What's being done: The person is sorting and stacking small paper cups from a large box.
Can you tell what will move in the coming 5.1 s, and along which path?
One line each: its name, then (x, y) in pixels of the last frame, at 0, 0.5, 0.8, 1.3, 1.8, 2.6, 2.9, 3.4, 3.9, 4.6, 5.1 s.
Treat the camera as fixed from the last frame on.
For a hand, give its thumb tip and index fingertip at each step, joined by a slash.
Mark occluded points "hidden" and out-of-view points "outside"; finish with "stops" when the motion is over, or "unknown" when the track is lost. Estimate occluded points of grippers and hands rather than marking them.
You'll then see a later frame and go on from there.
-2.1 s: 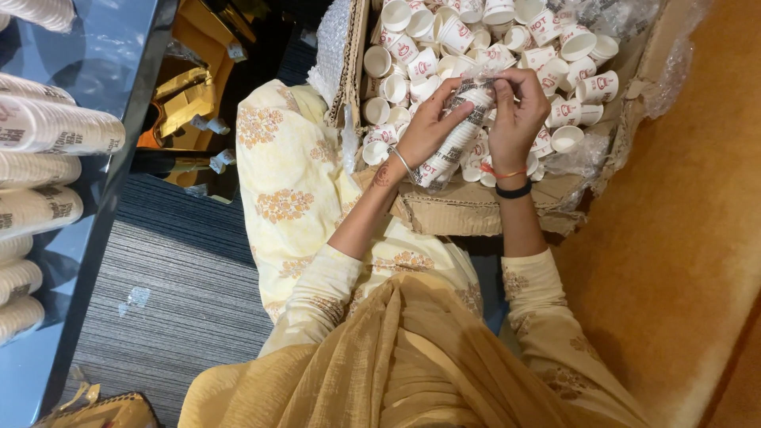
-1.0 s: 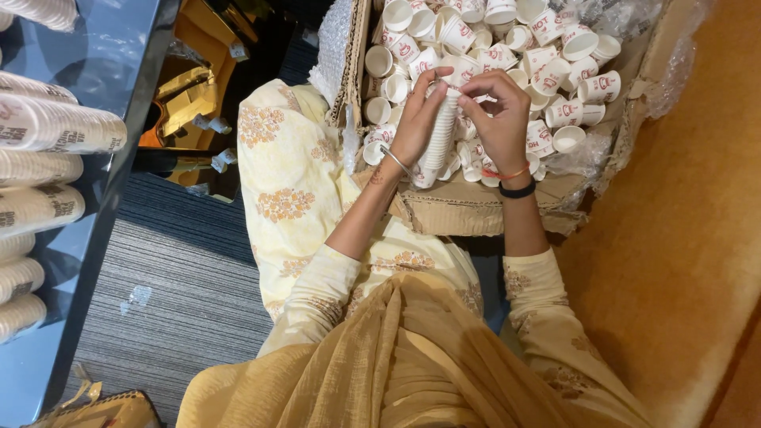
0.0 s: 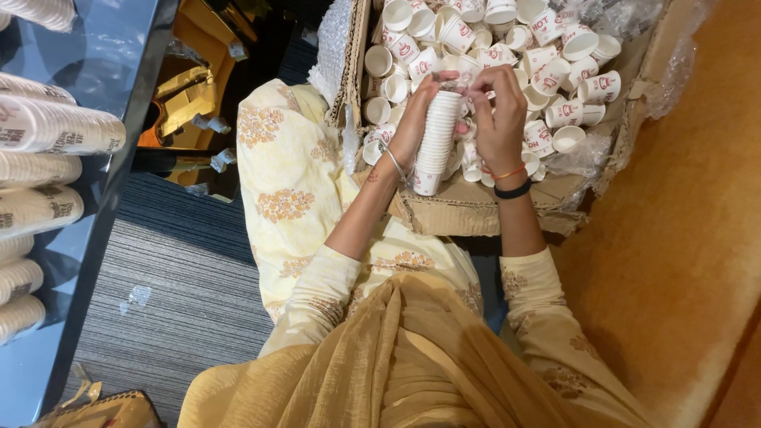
left hand: (433, 81)/(456, 76) (438, 80)/(457, 91) (439, 85)/(450, 92) (427, 78)/(458, 93) (434, 83)/(455, 94) (434, 94)/(448, 91) (430, 93)/(438, 109) (451, 96)/(448, 79) (438, 89)/(437, 104) (446, 88)/(441, 115) (435, 81)/(430, 101)
right hand: (475, 86)/(478, 89) (476, 94)/(469, 87) (466, 102)/(463, 98) (468, 99)/(470, 99) (462, 101)/(466, 98) (445, 110)/(457, 82) (444, 110)/(445, 104) (480, 84)/(481, 81) (430, 131)/(446, 119) (443, 109)/(462, 86) (446, 104)/(451, 103)

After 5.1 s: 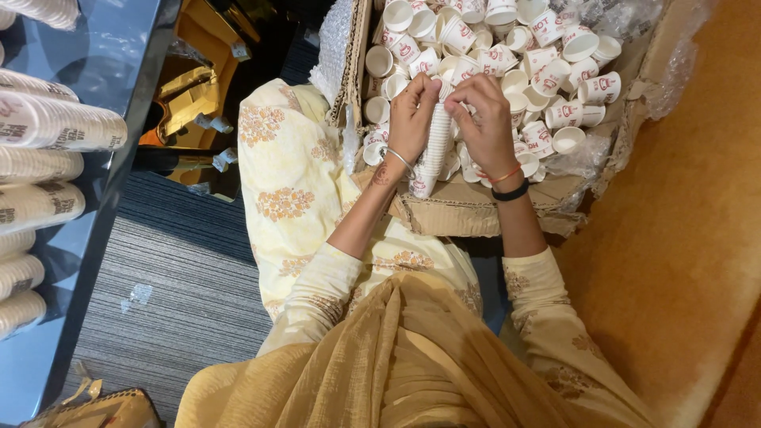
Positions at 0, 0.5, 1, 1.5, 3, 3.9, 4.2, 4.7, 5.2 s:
plastic-wrapped stack of paper cups: (435, 145) (438, 145) (418, 123) (431, 92) outside outside outside outside outside
plastic-wrapped stack of paper cups: (62, 124) (62, 124) (62, 124) (62, 124) (62, 124) (62, 124) (62, 124) (62, 124) (42, 114)
plastic-wrapped stack of paper cups: (39, 206) (39, 206) (39, 206) (39, 206) (39, 206) (39, 206) (39, 206) (39, 206) (24, 153)
plastic-wrapped stack of paper cups: (20, 276) (20, 276) (20, 276) (20, 276) (20, 276) (3, 274) (15, 242) outside outside
left hand: (436, 82)/(430, 101) (455, 96)/(444, 110) (388, 69)/(409, 78) (451, 127)/(427, 73) (92, 246)/(51, 355) (53, 210)/outside (30, 189)/outside (106, 178)/(35, 291) (62, 96)/outside
right hand: (447, 104)/(452, 103) (473, 83)/(470, 78) (424, 133)/(418, 97) (468, 91)/(459, 66) (475, 80)/(473, 69) (464, 77)/(468, 73) (463, 77)/(467, 73) (464, 80)/(463, 75) (461, 82)/(461, 75)

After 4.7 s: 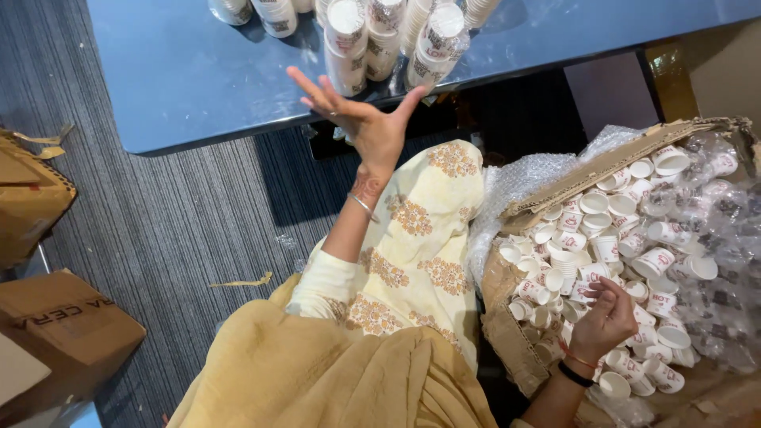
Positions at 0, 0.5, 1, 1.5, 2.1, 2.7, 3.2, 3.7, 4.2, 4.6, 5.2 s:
plastic-wrapped stack of paper cups: (436, 48) (418, 12) hidden hidden hidden hidden hidden hidden hidden hidden hidden
plastic-wrapped stack of paper cups: (346, 48) (385, 12) hidden hidden hidden hidden hidden hidden hidden hidden hidden
bare stack of nested paper cups: hidden hidden hidden hidden hidden (552, 274) (543, 300) (541, 281) (550, 253) (546, 256) (546, 259)
left hand: (417, 88)/(303, 82) (436, 18)/(322, 4) outside (589, 186)/(533, 111) (556, 267)/(570, 246) (559, 273)/(553, 261) (576, 283)/(557, 282) (564, 281)/(564, 268) (576, 244)/(576, 237) (571, 241)/(572, 247) (571, 246)/(570, 250)
right hand: (611, 286)/(602, 279) (613, 287)/(603, 278) (617, 292)/(606, 281) (607, 279)/(599, 272) (564, 287)/(589, 268) (553, 297)/(554, 283) (569, 287)/(564, 293) (573, 285)/(575, 278) (533, 299)/(541, 291) stops

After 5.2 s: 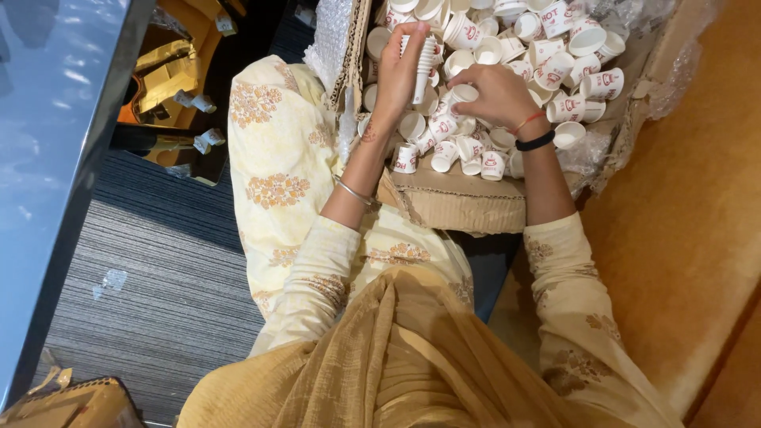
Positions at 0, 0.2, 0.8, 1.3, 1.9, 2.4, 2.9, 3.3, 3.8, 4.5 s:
white paper cups with red print: hidden hidden hidden hidden hidden (441, 107) (452, 104) (457, 78) (465, 41) hidden
left hand: (421, 28)/(430, 31) (423, 26)/(432, 31) (423, 30)/(431, 35) (425, 31)/(429, 34) (424, 31)/(428, 37) (412, 27)/(418, 29) (418, 29)/(422, 33) (425, 33)/(429, 36) (438, 45)/(434, 32) (435, 44)/(421, 19)
right hand: (454, 110)/(451, 89) (456, 113)/(450, 90) (463, 108)/(460, 88) (435, 99)/(438, 74) (460, 115)/(451, 94) (437, 123)/(430, 99) (449, 116)/(450, 93) (478, 128)/(461, 120) (457, 53)/(472, 41) (471, 71)/(457, 69)

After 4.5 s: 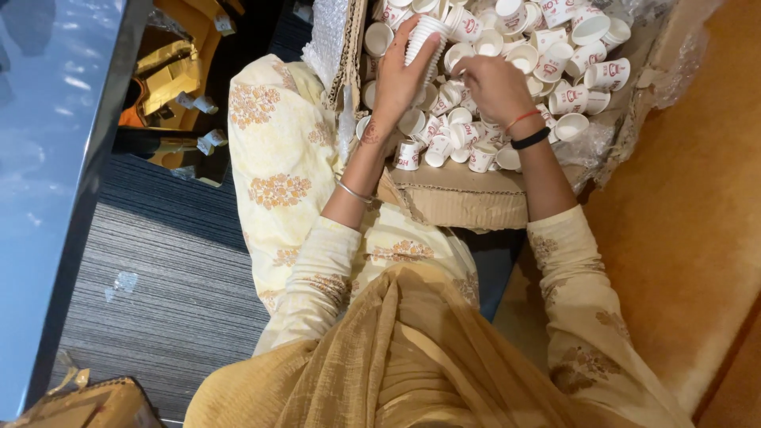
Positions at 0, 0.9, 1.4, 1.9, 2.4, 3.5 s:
bare stack of nested paper cups: (423, 50) (429, 75) (446, 76) (432, 64) (432, 66) (444, 78)
short stack of paper cups: hidden hidden hidden hidden (457, 79) (511, 21)
left hand: (435, 39)/(421, 14) (428, 38)/(452, 26) (464, 77)/(452, 46) (446, 52)/(434, 8) (443, 53)/(431, 11) (461, 76)/(459, 35)
right hand: (473, 66)/(458, 64) (478, 42)/(489, 40) (496, 28)/(495, 50) (478, 60)/(477, 48) (442, 87)/(448, 73) (544, 9)/(549, 0)

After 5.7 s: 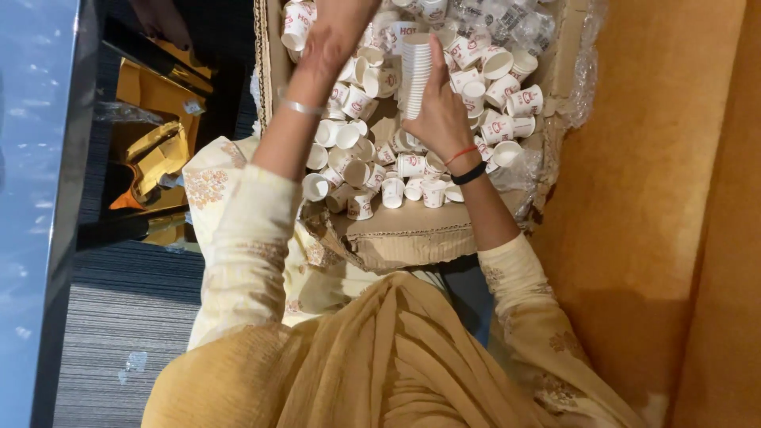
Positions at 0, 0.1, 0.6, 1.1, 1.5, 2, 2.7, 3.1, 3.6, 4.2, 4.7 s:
bare stack of nested paper cups: (415, 77) (425, 78) (450, 72) (449, 75) (493, 52) (490, 53) (490, 54) (453, 98) (451, 115) (439, 114) (449, 113)
clear plastic sleeve: hidden hidden (379, 125) (368, 112) (338, 123) (377, 117) (378, 134) (369, 133) (374, 139) (370, 144) (377, 140)
right hand: (405, 117)/(440, 36) (413, 116)/(451, 37) (424, 113)/(483, 33) (422, 115)/(483, 36) (448, 84)/(556, 42) (445, 82)/(562, 52) (443, 84)/(566, 58) (414, 123)/(528, 95) (412, 132)/(528, 115) (403, 132)/(510, 105) (410, 127)/(518, 107)

